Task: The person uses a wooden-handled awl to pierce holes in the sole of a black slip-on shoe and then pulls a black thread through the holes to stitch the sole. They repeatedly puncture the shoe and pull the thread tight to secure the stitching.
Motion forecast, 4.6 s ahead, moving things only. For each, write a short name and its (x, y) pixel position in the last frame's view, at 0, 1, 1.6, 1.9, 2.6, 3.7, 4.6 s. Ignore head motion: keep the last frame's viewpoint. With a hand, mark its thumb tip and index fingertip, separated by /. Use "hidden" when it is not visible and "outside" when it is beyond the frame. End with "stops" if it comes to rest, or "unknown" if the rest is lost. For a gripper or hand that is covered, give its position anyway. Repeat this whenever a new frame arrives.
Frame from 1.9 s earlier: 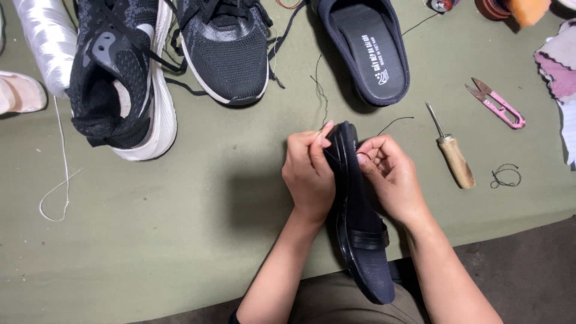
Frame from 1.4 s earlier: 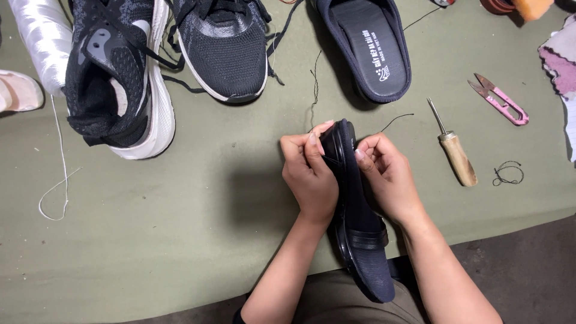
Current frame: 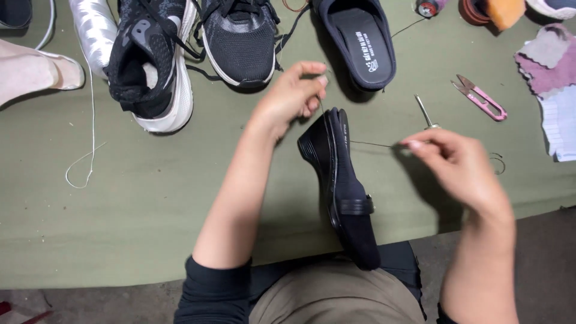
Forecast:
black slip-on wedge shoe: (343, 187) (307, 183) (311, 187) (308, 175) (314, 167) (319, 163) (291, 173)
wooden-handled awl: (432, 126) (432, 126) (432, 126) (432, 126) (435, 146) (375, 195) (346, 170)
black stitching thread: (364, 143) (311, 102) stops
left hand: (324, 82)/(325, 71) (293, 203)/(289, 150) (296, 168)/(307, 146) (289, 161)/(303, 140) (306, 172)/(315, 167) (329, 168)/(318, 153) (290, 142)/(292, 142)
right hand: (413, 145)/(405, 143) (331, 199)/(328, 158) (338, 159)/(356, 131) (334, 155)/(356, 134) (436, 152)/(438, 133) (372, 198)/(374, 184) (351, 171)/(350, 161)

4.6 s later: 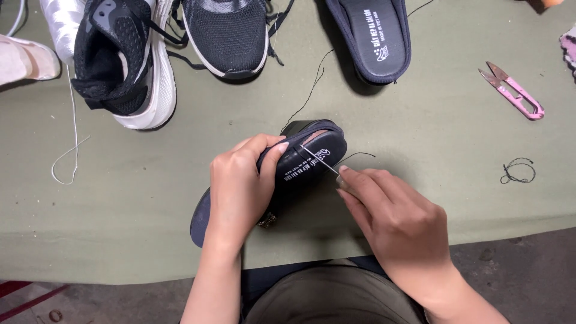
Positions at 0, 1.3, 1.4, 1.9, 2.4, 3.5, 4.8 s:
black slip-on wedge shoe: (284, 176) (300, 166) (307, 168) (272, 184) (294, 158) (289, 158) (281, 160)
wooden-handled awl: (342, 180) (341, 187) (349, 193) (356, 191) (346, 186) (346, 177) (327, 164)
left hand: (279, 146)/(282, 145) (300, 162)/(292, 152) (304, 163)/(297, 155) (304, 169)/(304, 169) (288, 149)/(287, 149) (271, 150)/(276, 143) (266, 140)/(268, 142)
right hand: (346, 184)/(345, 174) (344, 191)/(343, 182) (346, 199)/(349, 188) (350, 201)/(356, 186) (345, 198)/(345, 178) (348, 174)/(338, 171) (324, 159)/(324, 168)

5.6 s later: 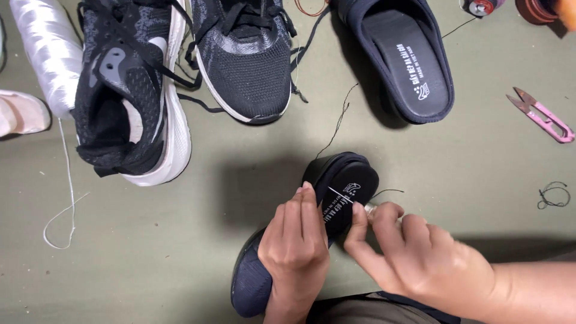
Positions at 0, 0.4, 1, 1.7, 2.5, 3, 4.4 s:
black slip-on wedge shoe: (328, 212) (329, 213) (329, 213) (328, 209) (329, 204) (325, 203) (312, 256)
wooden-handled awl: (370, 210) (371, 213) (385, 212) (369, 205) (373, 198) (367, 196) (386, 232)
black stitching thread: (336, 131) (336, 131) (336, 131) (336, 131) (336, 131) (336, 131) (330, 152)
left hand: (304, 186)/(306, 192) (305, 188)/(308, 190) (303, 190)/(305, 188) (303, 186)/(305, 192) (310, 187)/(309, 188) (304, 185)/(307, 192) (330, 212)/(323, 213)
right hand: (375, 212)/(368, 212) (375, 215)/(369, 212) (373, 219)/(372, 206) (367, 214)/(363, 203) (361, 206)/(360, 207) (362, 204)/(363, 207) (378, 233)/(382, 216)

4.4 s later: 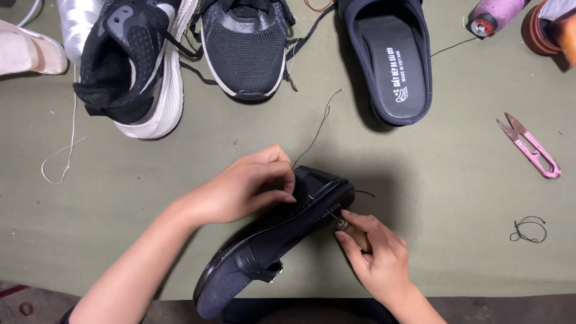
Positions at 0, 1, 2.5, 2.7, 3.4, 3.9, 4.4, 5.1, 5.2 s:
black slip-on wedge shoe: (275, 238) (269, 245) (231, 198) (230, 198) (237, 202) (237, 200) (239, 201) stops
wooden-handled awl: (350, 231) (347, 230) (332, 200) (328, 204) (327, 210) (328, 213) (337, 214) (335, 221) (336, 219)
black stitching thread: (311, 144) (301, 132) (280, 149) stops
left hand: (293, 195)/(286, 195) (314, 185)/(310, 195) (292, 167)/(297, 159) (291, 166)/(298, 159) (295, 165)/(299, 164) (294, 164)/(301, 165) (296, 169)/(308, 164) (295, 174)/(308, 172) (296, 172)/(309, 171)
right hand: (342, 231)/(350, 215) (340, 231)/(350, 218) (337, 203)/(326, 210) (335, 204)/(317, 216) (330, 212)/(317, 225) (331, 217)/(321, 226) (333, 221)/(335, 217) (342, 215)/(325, 232) (342, 217)/(332, 226)

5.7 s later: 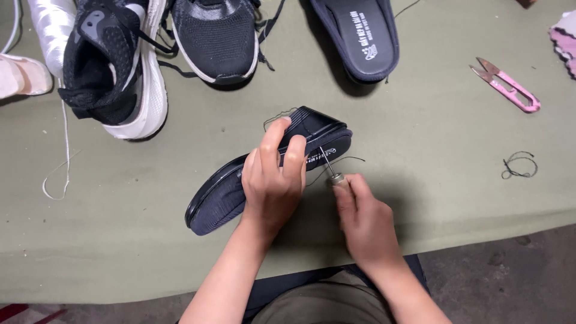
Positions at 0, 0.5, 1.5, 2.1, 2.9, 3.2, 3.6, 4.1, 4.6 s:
black slip-on wedge shoe: (239, 180) (311, 151) (288, 146) (299, 143) (304, 144) (300, 143) (302, 139) (308, 134) (311, 140)
wooden-handled awl: (338, 181) (350, 185) (402, 142) (402, 142) (402, 142) (402, 142) (402, 142) (402, 142) (394, 142)
black stitching thread: (272, 119) (324, 174) (274, 115) (274, 115) (322, 130) (321, 125) (315, 125) (317, 125) (283, 115)
left hand: (287, 147)/(297, 138) (315, 153)/(300, 135) (282, 121)/(277, 129) (295, 129)/(294, 138) (305, 127)/(300, 139) stops
right hand: (338, 187)/(337, 197) (340, 190)/(351, 190) (318, 135)/(321, 123) (321, 125)/(325, 123) (332, 126)/(333, 131) (324, 128)/(343, 120) (324, 125)/(325, 123) (329, 119)/(335, 123) (353, 121)/(359, 109)

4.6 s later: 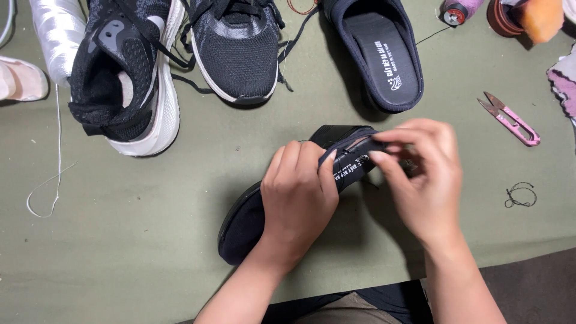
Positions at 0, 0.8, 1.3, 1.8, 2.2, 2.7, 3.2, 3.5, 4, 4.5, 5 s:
black slip-on wedge shoe: (335, 167) (343, 176) (340, 170) (339, 167) (320, 180) (313, 181) (314, 194) (316, 195) (316, 194) (320, 201) (335, 183)
wooden-handled awl: (424, 175) (411, 173) (393, 161) (393, 151) (381, 152) (372, 158) (373, 165) (374, 166) (381, 171) (380, 182) (397, 202)
black stitching thread: (347, 151) (347, 151) (347, 151) (347, 151) (347, 151) (349, 166) (352, 169) (353, 171) (360, 170) (359, 174) (372, 204)
left hand: (326, 154)/(321, 164) (340, 160)/(331, 172) (339, 162)/(330, 172) (337, 164)/(328, 172) (335, 180)/(330, 167) (326, 177)/(330, 166) (327, 180)/(329, 165) (330, 178)/(331, 167) (331, 176)/(329, 166) (335, 178)/(328, 165) (352, 191)/(351, 204)
right hand: (376, 149)/(382, 138) (417, 179)/(408, 170) (418, 157)/(421, 166) (404, 144)/(418, 145) (383, 156)/(403, 147) (372, 152)/(408, 143) (370, 164)/(403, 156) (368, 164)/(402, 158) (370, 170)/(411, 164) (375, 179)/(408, 172) (404, 197)/(414, 199)

